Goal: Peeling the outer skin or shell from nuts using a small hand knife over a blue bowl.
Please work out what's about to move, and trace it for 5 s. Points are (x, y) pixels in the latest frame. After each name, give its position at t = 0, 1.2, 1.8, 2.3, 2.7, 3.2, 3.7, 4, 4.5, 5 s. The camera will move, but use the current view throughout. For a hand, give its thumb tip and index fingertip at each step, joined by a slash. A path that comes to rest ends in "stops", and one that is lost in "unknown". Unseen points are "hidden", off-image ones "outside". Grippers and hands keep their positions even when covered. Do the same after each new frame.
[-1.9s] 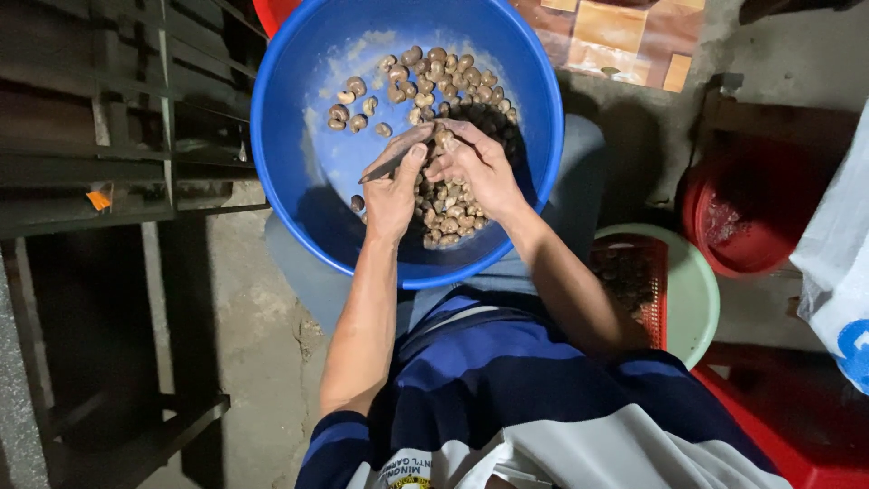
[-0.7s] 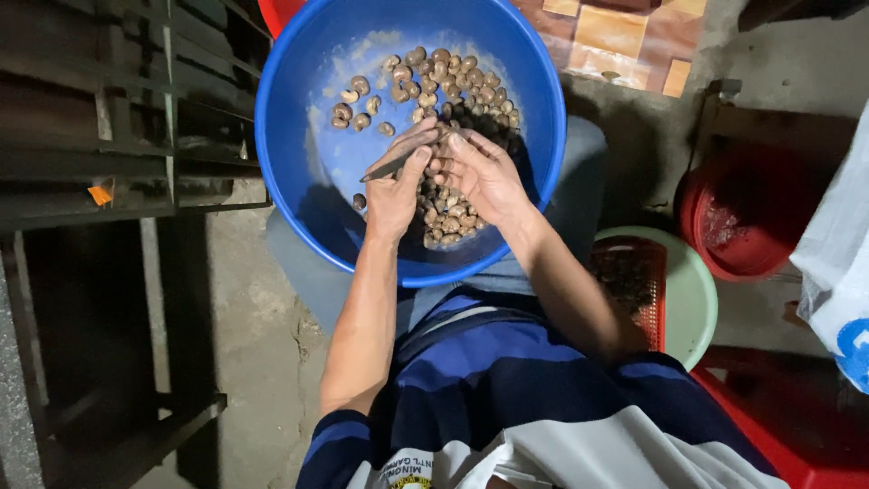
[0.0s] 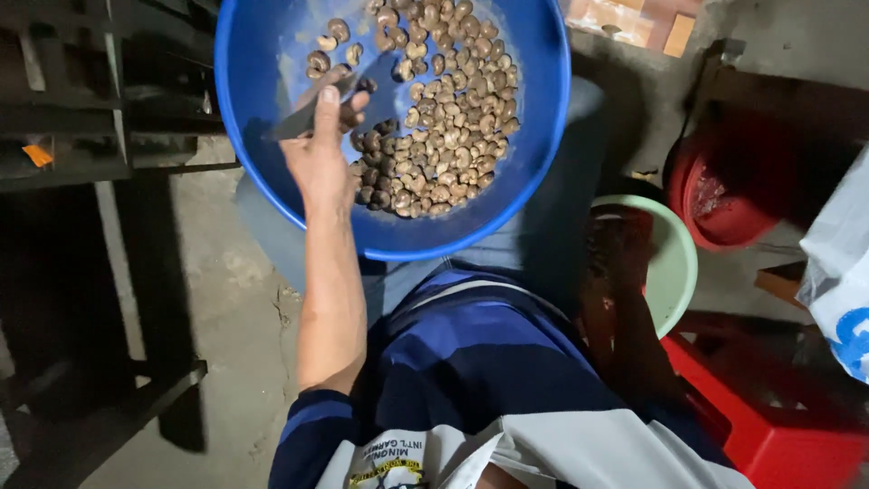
small dark knife: (310, 114) (291, 150) (383, 130) (403, 131) (390, 129) (392, 133) (392, 134) (392, 137) (384, 133) (385, 134)
brown cashew nut: hidden hidden (435, 91) (452, 100) (452, 106) (455, 111) (455, 101) (460, 100) (452, 102) (450, 106)
left hand: (332, 93)/(333, 75) (308, 131)/(313, 116) (413, 111)/(417, 92) (435, 118)/(445, 100) (421, 113)/(430, 99) (423, 119)/(435, 102) (425, 116)/(436, 99) (426, 121)/(436, 104) (414, 118)/(420, 99) (420, 117)/(431, 100)
right hand: (605, 233)/(613, 225) (368, 103)/(359, 96) (440, 89)/(446, 64) (451, 116)/(458, 86) (453, 122)/(459, 82) (454, 112)/(456, 89) (454, 111)/(456, 83) (455, 114)/(460, 88) (458, 112)/(457, 85) (446, 121)/(451, 84)

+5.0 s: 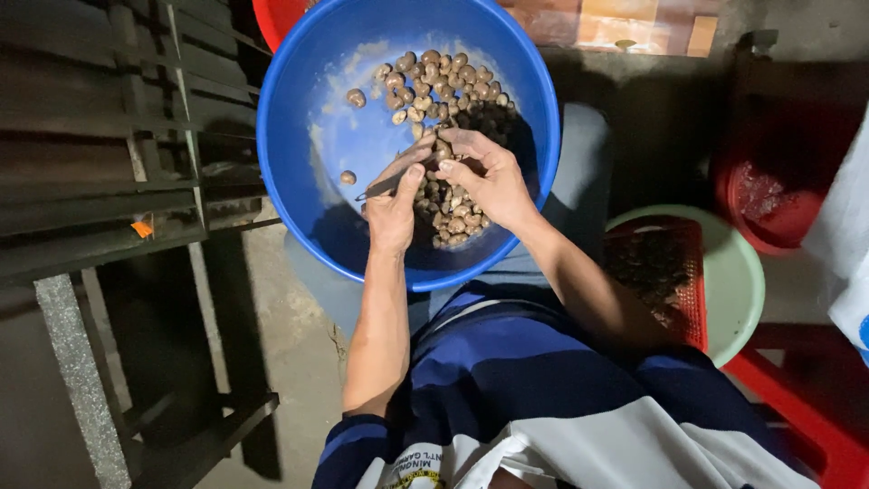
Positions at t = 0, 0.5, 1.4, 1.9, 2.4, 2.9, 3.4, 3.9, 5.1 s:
small dark knife: (390, 182) (386, 178) (392, 181) (391, 181) (394, 185) (389, 184) (361, 180) hidden (284, 283)
left hand: (417, 164)/(427, 148) (407, 164)/(415, 147) (421, 166)/(430, 150) (414, 165)/(422, 148) (419, 167)/(429, 149) (413, 165)/(421, 147) (385, 165)/(391, 149) (211, 345)/(255, 337) (309, 257)/(262, 272)
right hand: (440, 164)/(441, 133) (441, 167)/(440, 142) (447, 163)/(444, 134) (443, 163)/(443, 136) (443, 155)/(442, 136) (441, 155)/(437, 136) (642, 138)/(654, 120) (655, 237)/(665, 230) (396, 125)/(408, 102)

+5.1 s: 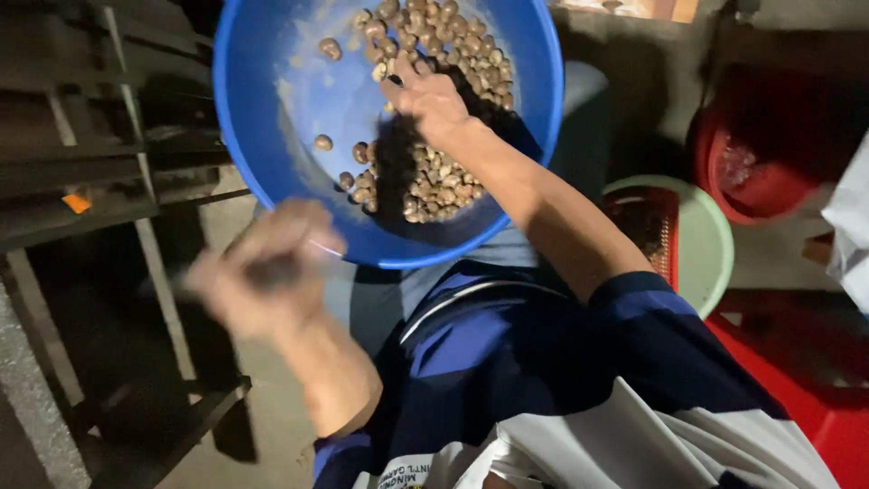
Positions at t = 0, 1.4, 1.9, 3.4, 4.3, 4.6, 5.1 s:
small dark knife: (269, 269) (374, 153) (364, 149) (364, 154) (354, 155) stops
brown cashew nut: hidden (428, 117) (416, 111) (415, 112) (409, 113) (414, 114) (410, 121)
left hand: (296, 239)/(243, 257) (405, 129)/(419, 110) (396, 126)/(406, 106) (392, 130)/(404, 113) (377, 131)/(390, 113) (387, 128)/(400, 110) (384, 130)/(397, 112)
right hand: (382, 88)/(393, 62) (424, 130)/(432, 100) (412, 123)/(417, 93) (414, 120)/(418, 90) (409, 124)/(411, 97) (414, 126)/(414, 100) (411, 128)/(418, 106)

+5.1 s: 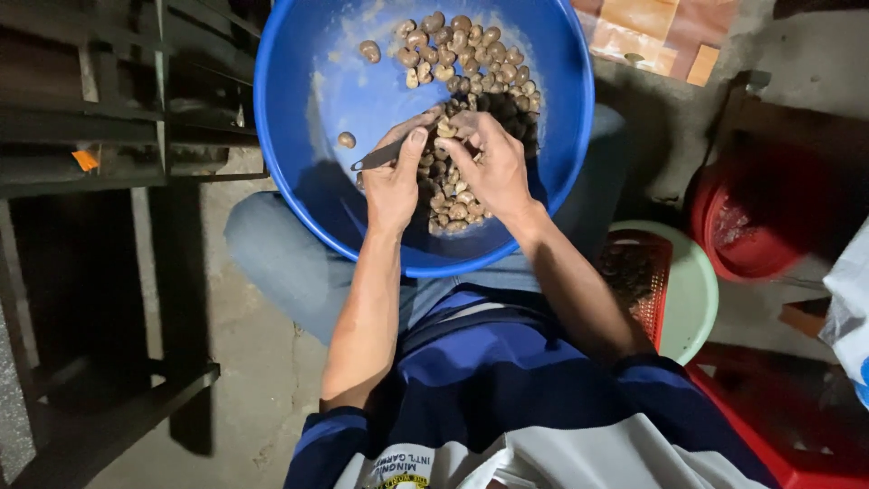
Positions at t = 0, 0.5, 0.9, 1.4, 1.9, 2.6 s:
small dark knife: (387, 152) (393, 154) (393, 154) (362, 141) (355, 153) (319, 80)
left hand: (419, 134)/(433, 118) (426, 136)/(436, 118) (429, 134)/(442, 119) (387, 124)/(398, 108) (378, 139)/(388, 112) (350, 72)/(360, 56)
right hand: (445, 137)/(455, 116) (446, 135)/(449, 126) (453, 129)/(447, 128) (665, 160)/(651, 166) (631, 262)/(625, 262) (656, 163)/(663, 152)

